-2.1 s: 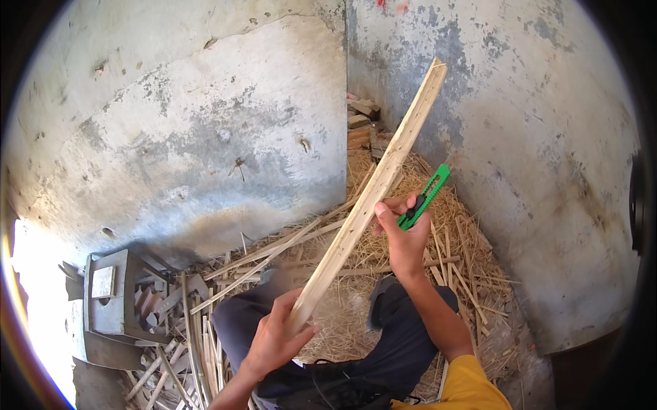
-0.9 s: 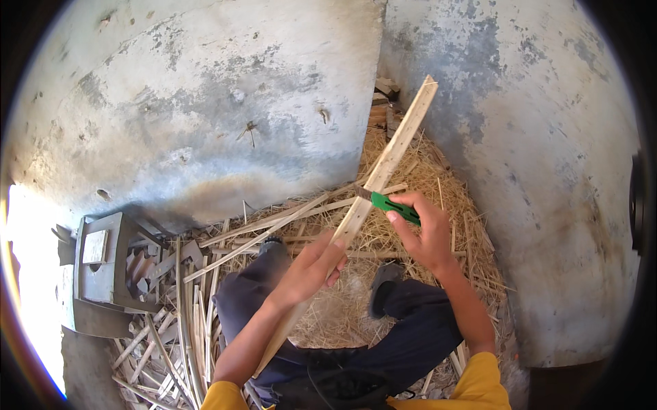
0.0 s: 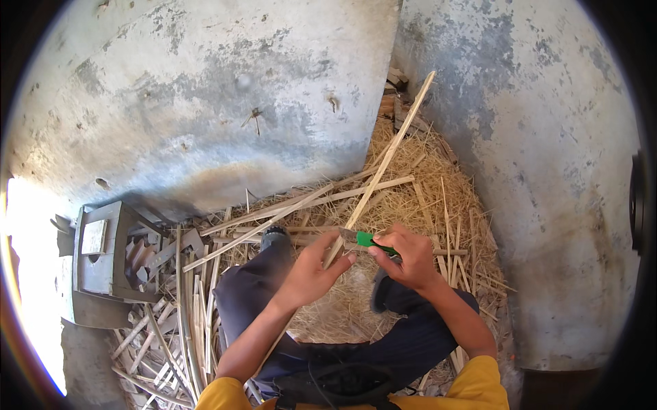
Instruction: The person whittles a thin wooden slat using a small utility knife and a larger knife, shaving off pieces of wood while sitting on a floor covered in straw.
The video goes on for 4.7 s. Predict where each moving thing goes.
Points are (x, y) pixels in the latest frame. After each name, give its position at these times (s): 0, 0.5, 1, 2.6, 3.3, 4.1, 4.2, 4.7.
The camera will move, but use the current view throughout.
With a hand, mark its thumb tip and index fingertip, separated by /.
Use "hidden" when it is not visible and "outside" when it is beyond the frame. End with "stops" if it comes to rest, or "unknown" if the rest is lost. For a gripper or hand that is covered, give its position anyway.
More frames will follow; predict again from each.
long pale wooden slat: (350, 224) (351, 227) (345, 233) (332, 250) (335, 250) (324, 260) (322, 260) (325, 267)
green utility knife: (370, 241) (366, 245) (365, 242) (389, 208) (382, 212) (378, 209) (377, 209) (399, 189)
left hand: (355, 256)/(344, 247) (355, 259)/(347, 247) (352, 262)/(343, 256) (341, 260)/(332, 264) (342, 248)/(338, 251) (332, 252)/(323, 254) (331, 253)/(322, 256) (333, 266)/(320, 267)
right hand: (370, 249)/(378, 242) (365, 254)/(371, 247) (365, 250)/(371, 244) (386, 214)/(388, 201) (379, 217)/(383, 207) (372, 213)/(378, 201) (371, 213)/(376, 203) (392, 192)/(399, 187)

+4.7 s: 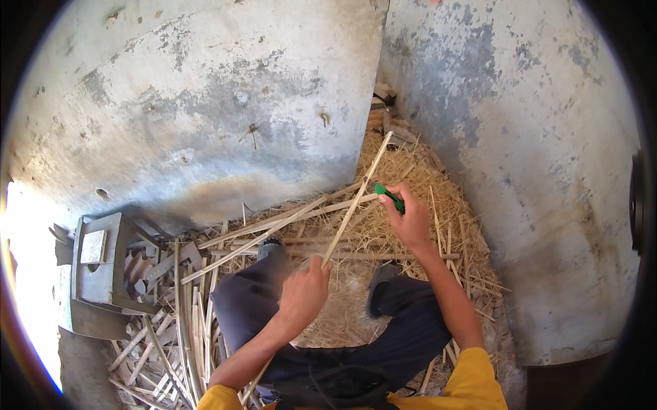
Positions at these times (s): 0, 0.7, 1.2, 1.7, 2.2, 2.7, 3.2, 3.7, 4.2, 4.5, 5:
long pale wooden slat: (321, 270) (323, 268) (329, 265) (325, 267) (302, 281) (317, 272) (321, 276) (322, 276) (308, 272) (313, 269) (318, 269)
green utility knife: (387, 195) (383, 203) (382, 208) (374, 209) (450, 175) (393, 198) (384, 210) (390, 211) (447, 187) (429, 193) (360, 228)
thin wood splinter: hidden hidden hidden hidden hidden (369, 203) (371, 211) (374, 211) (426, 175) hidden hidden
left hand: (329, 268)/(317, 270) (332, 284)/(314, 276) (355, 234)/(350, 234) (349, 242)/(339, 241) (319, 260)/(312, 265) (342, 249)/(323, 243) (344, 253)/(325, 247) (344, 255)/(329, 251) (328, 249)/(316, 248) (327, 246)/(318, 247) (334, 249)/(326, 253)
right hand: (380, 198)/(387, 194) (380, 204)/(382, 198) (377, 212)/(382, 203) (369, 214)/(375, 204) (444, 172)/(445, 173) (369, 211)/(372, 199) (363, 217)/(366, 210) (369, 214)/(371, 213) (421, 184)/(422, 180) (417, 198)/(426, 186) (358, 235)/(361, 222)

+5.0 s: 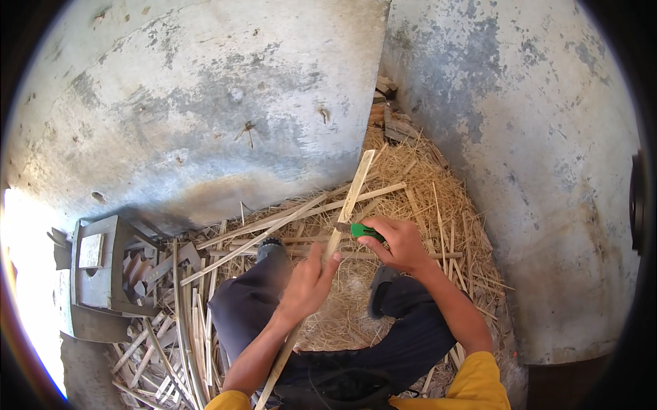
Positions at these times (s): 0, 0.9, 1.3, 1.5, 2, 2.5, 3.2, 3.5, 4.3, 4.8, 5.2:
long pale wooden slat: (319, 275) (316, 280) (319, 292) (318, 299) (331, 278) (341, 283) (341, 292) (326, 285) (328, 284) (333, 278) (333, 270)
green utility knife: (363, 232) (373, 215) (417, 177) (439, 185) (428, 186) (421, 197) (427, 190) (448, 181) (355, 246) (418, 200) (379, 230)
left hand: (335, 254)/(327, 257) (334, 258)/(325, 257) (337, 279)/(326, 274) (333, 285)/(326, 282) (337, 255)/(353, 271) (355, 279)/(362, 282) (356, 281)/(358, 284) (347, 274)/(342, 266) (347, 280)/(339, 256) (339, 279)/(340, 256) (343, 273)/(341, 251)
right hand: (361, 239)/(364, 225) (369, 219)/(370, 204) (410, 178)/(412, 178) (435, 178)/(436, 179) (404, 189)/(405, 174) (396, 198)/(400, 184) (412, 187)/(411, 186) (429, 184)/(434, 172) (345, 258)/(347, 248) (398, 207)/(397, 194) (372, 240)/(372, 224)

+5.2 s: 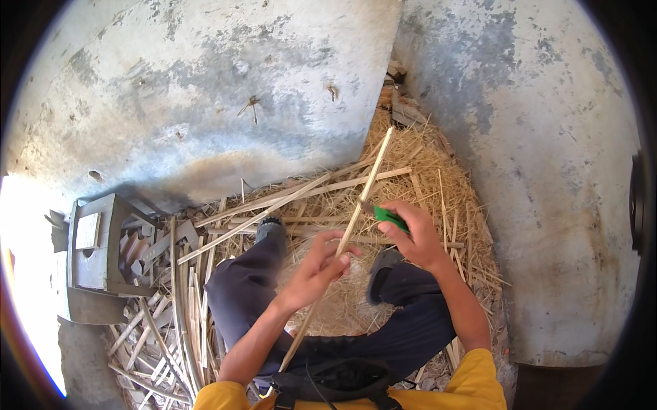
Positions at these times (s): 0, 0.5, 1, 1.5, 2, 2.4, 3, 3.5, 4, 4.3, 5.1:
long pale wooden slat: (337, 254) (331, 262) (334, 254) (332, 249) (326, 247) (317, 261) (329, 276) (323, 267) (325, 267) (326, 268) (326, 275)
green utility knife: (387, 215) (384, 214) (392, 209) (362, 239) (354, 238) (363, 224) (432, 160) (392, 198) (372, 204) (370, 201) (395, 194)
left hand: (347, 258)/(346, 235) (353, 263)/(354, 242) (338, 256)/(348, 245) (338, 253)/(342, 241) (330, 248)/(322, 236) (331, 252)/(319, 238) (340, 273)/(330, 252) (337, 265)/(321, 246) (339, 266)/(323, 247) (339, 266)/(324, 247) (343, 265)/(331, 246)
right hand: (379, 225)/(380, 208) (378, 222)/(380, 208) (386, 216)/(388, 206) (359, 247)/(362, 231) (351, 246)/(354, 230) (358, 230)/(364, 214) (424, 160)/(430, 162) (377, 209)/(386, 197) (366, 211)/(374, 204) (366, 211)/(372, 206) (383, 195)/(386, 204)

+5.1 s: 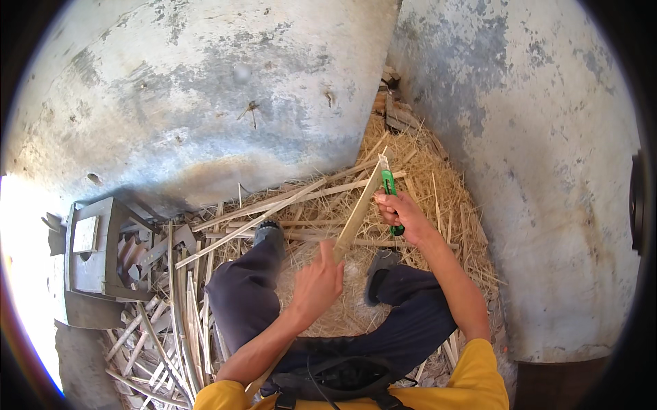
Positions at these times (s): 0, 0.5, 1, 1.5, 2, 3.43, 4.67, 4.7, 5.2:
long pale wooden slat: (325, 275) (329, 271) (320, 267) (327, 255) (328, 259) (329, 263) (319, 256) stops
green utility knife: (391, 195) (397, 190) (397, 185) (372, 209) (379, 196) (391, 200) (343, 250) stops
left hand: (342, 264)/(330, 246) (345, 263)/(333, 244) (337, 262)/(323, 244) (336, 263)/(322, 251) (338, 266)/(324, 251) (325, 264)/(346, 269) (348, 272)/(327, 274) stops
right hand: (379, 196)/(382, 204) (388, 191)/(381, 195) (388, 191)/(385, 195) (368, 218)/(374, 205) (371, 207)/(376, 194) (387, 206)/(386, 196) (341, 260)/(340, 239) (341, 260)/(340, 239) (343, 253)/(344, 235)

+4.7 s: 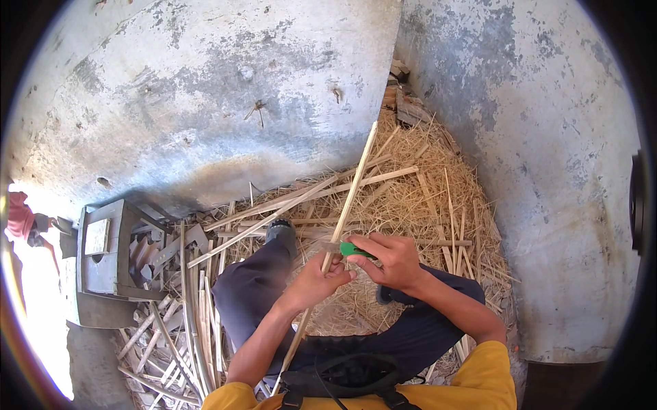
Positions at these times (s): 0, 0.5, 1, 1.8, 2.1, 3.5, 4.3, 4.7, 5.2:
long pale wooden slat: (328, 256) (330, 257) (328, 264) (323, 271) (321, 266) (339, 268) (326, 255) stops
green utility knife: (352, 250) (353, 246) (368, 226) (395, 175) (458, 167) (421, 189) (362, 239) (350, 253) (353, 245)
left hand: (357, 273)/(336, 274) (356, 273)/(336, 275) (354, 276)/(332, 274) (351, 272)/(336, 264) (354, 274)/(336, 270) (345, 264)/(347, 267) (347, 262)/(333, 263) (338, 264)/(339, 259) (333, 259)/(330, 257)
right hand: (350, 260)/(350, 240) (353, 254)/(353, 235) (362, 234)/(367, 218) (389, 176)/(393, 166) (451, 161)/(456, 166) (401, 190)/(397, 179) (360, 247)/(362, 233) (352, 261)/(352, 250) (356, 253)/(355, 242)

